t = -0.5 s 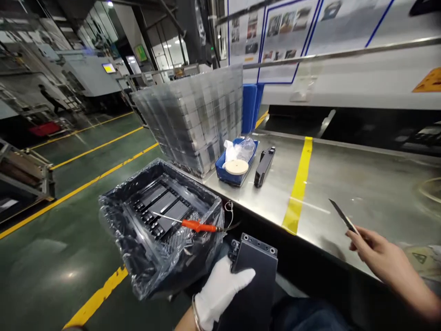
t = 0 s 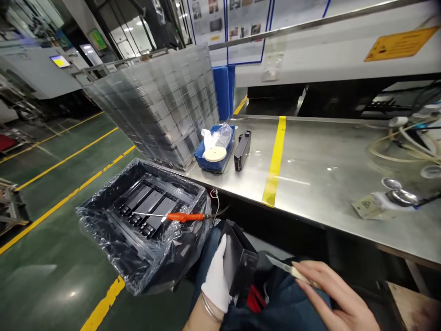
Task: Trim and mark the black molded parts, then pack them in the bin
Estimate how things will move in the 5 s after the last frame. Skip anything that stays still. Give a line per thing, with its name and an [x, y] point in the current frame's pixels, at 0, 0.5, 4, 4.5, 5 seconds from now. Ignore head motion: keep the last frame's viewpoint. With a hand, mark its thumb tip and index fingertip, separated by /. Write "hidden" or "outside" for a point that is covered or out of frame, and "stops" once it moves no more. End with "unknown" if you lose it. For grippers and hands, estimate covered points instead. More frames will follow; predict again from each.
black molded plastic housing: [238, 260] [234, 266] hidden hidden [250, 322]
trimming knife with pale handle: [292, 271] [312, 264] [271, 300] [270, 299] [269, 294]
left hand: [230, 241]/[236, 235] [220, 234]/[237, 235] unknown
right hand: [302, 285]/[292, 269] [315, 282]/[304, 270] [281, 311]/[272, 298] [280, 309]/[272, 302] [276, 304]/[267, 295]

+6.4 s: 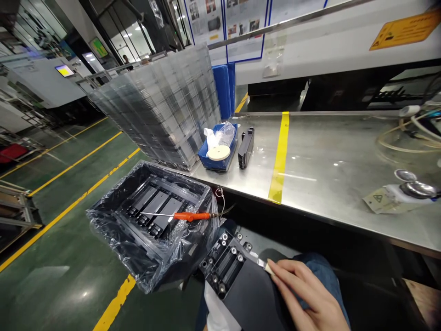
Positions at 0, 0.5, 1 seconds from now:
trimming knife with pale handle: [267, 268] [267, 262] [279, 258]
right hand: [282, 277]/[268, 265] [280, 275]/[266, 261] [290, 271]/[277, 260]

